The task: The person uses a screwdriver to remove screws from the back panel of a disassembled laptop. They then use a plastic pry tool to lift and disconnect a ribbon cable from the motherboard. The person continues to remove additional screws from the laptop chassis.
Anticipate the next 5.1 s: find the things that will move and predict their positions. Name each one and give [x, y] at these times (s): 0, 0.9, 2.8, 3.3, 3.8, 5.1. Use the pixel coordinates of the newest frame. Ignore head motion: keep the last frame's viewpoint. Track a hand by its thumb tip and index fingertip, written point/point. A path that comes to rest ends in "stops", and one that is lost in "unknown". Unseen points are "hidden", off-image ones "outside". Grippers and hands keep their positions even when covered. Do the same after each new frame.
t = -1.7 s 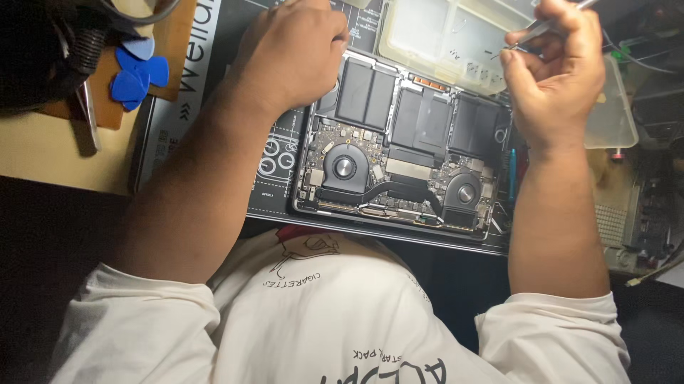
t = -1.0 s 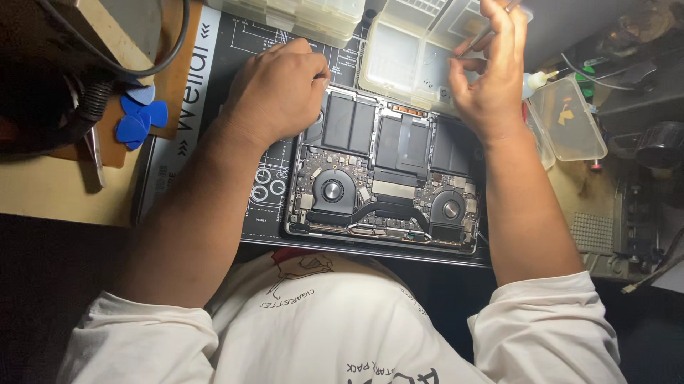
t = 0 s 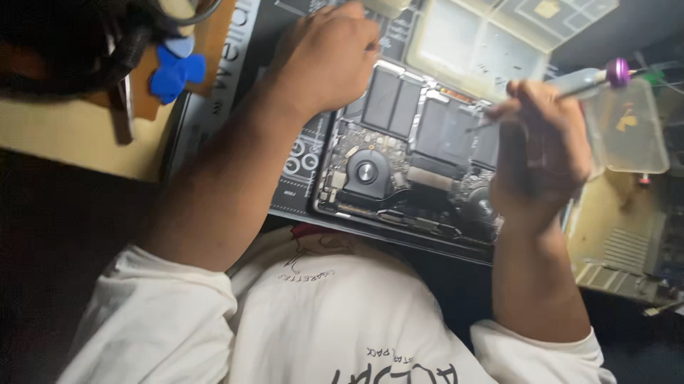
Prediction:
silver screwdriver with purple cap: [556, 98] [358, 195] [337, 202] [342, 204] [345, 203] [584, 1]
right hand: [513, 117]/[524, 91] [342, 208]/[389, 170] [337, 219]/[340, 201] [339, 219]/[353, 198] [342, 211]/[364, 184] [541, 34]/outside

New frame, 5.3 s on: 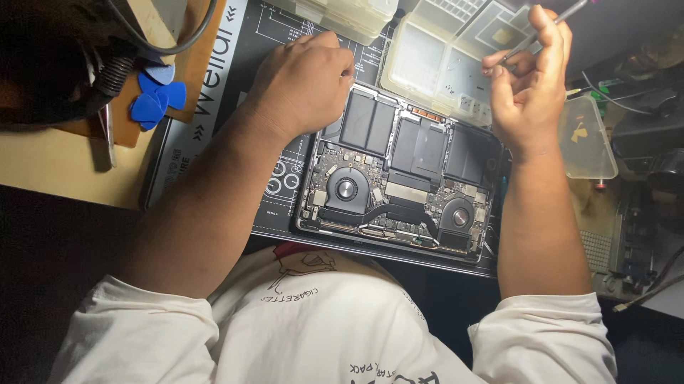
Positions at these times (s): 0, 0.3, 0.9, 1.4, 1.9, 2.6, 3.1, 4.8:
silver screwdriver with purple cap: [538, 35] [543, 35] [564, 48] [573, 61] [575, 65] [583, 71] [588, 78] hidden
left hand: [345, 76]/[340, 82] [346, 75]/[340, 81] [412, 86]/[405, 76] [502, 65]/[490, 86] [511, 73]/[502, 86] [498, 63]/[490, 75] [472, 71]/[467, 73] [465, 60]/[464, 61]
right hand: [507, 69]/[534, 13] [500, 80]/[534, 14] [530, 67]/[547, 37] [556, 63]/[649, 39] [559, 66]/[650, 45] [568, 69]/[657, 51] [557, 82]/[573, 63] [651, 130]/outside

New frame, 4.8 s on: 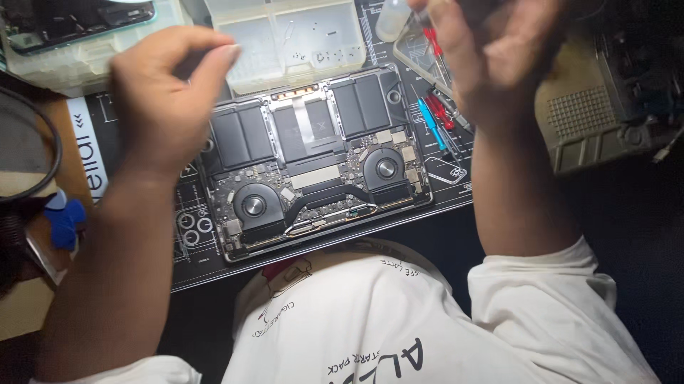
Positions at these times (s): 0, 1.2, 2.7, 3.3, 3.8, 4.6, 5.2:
silver screwdriver with purple cap: hidden [457, 194] [443, 199] [437, 194] [434, 192] [452, 169] [425, 16]
left hand: [231, 46]/[234, 46] [177, 182]/[178, 176] [182, 183]/[183, 175] [194, 189]/[195, 166] stops
right hand: outside [437, 204]/[489, 184] [428, 217]/[454, 196] [427, 206]/[447, 185] [426, 205]/[443, 178] [439, 193]/[480, 139] [393, 57]/[387, 55]

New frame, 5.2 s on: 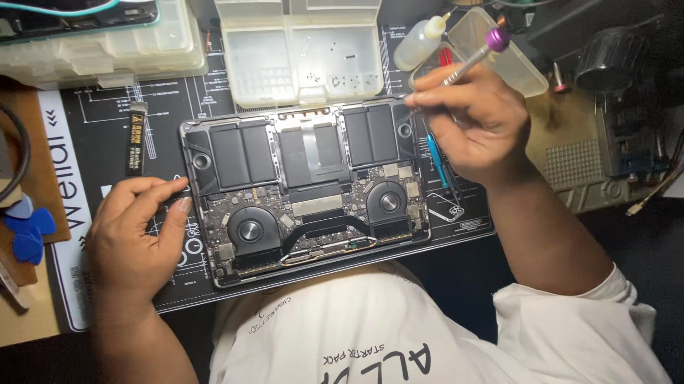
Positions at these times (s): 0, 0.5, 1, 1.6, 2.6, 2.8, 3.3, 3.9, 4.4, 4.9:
silver screwdriver with purple cap: [463, 69] [372, 7] [367, 6] [343, 9] [476, 213] [473, 215] [471, 217] [461, 249] [457, 243] [457, 241]
right hand: [420, 102]/[416, 101] [368, 46]/[347, 13] [364, 42]/outside [345, 33]/outside [458, 225]/[521, 190] [457, 226]/[516, 193] [456, 228]/[514, 201] [442, 265]/[486, 266] [466, 249]/[477, 248] [467, 248]/[483, 244]

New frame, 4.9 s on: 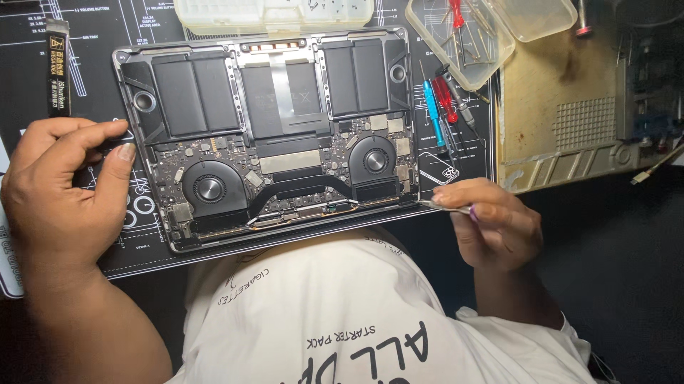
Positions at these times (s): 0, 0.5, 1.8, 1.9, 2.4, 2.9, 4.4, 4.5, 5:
silver screwdriver with purple cap: [449, 208] [447, 208] [470, 126] [458, 38] outside outside [447, 93] stops
right hand: [459, 216]/[479, 212] [438, 211]/[472, 212] [440, 150]/[495, 139] [407, 78]/[404, 73] outside outside [407, 210]/[410, 197] [407, 209]/[412, 197] [410, 206]/[421, 201]

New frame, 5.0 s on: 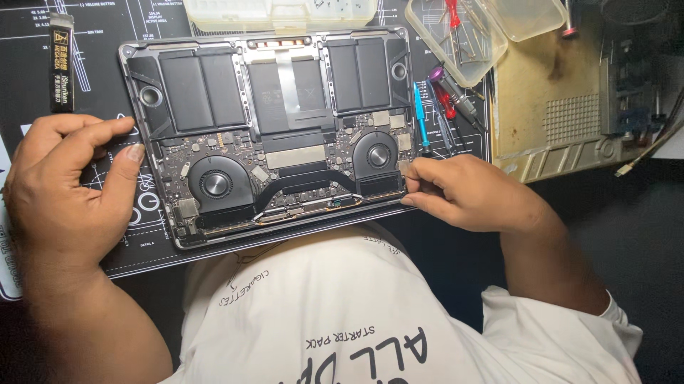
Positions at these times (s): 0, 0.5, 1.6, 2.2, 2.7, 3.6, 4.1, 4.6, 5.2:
small black hinge cover: [410, 193] [412, 192] hidden outside stops
small black hinge cover: [189, 240] [189, 240] [189, 240] [193, 239] [199, 234] [215, 131] outside outside outside
left hand: [132, 148]/[126, 122] [134, 147]/[125, 120] [120, 159]/[113, 138] [126, 153]/[117, 128] [131, 154]/[117, 130] [127, 154]/[117, 129] [125, 154]/[117, 132] [127, 152]/[123, 128] [135, 152]/[127, 124]
right hand: [412, 199]/[422, 195] [414, 201]/[425, 197] outside [187, 250]/[192, 243] [193, 245]/[209, 237] [213, 130]/[250, 128] outside outside [491, 110]/[482, 103]

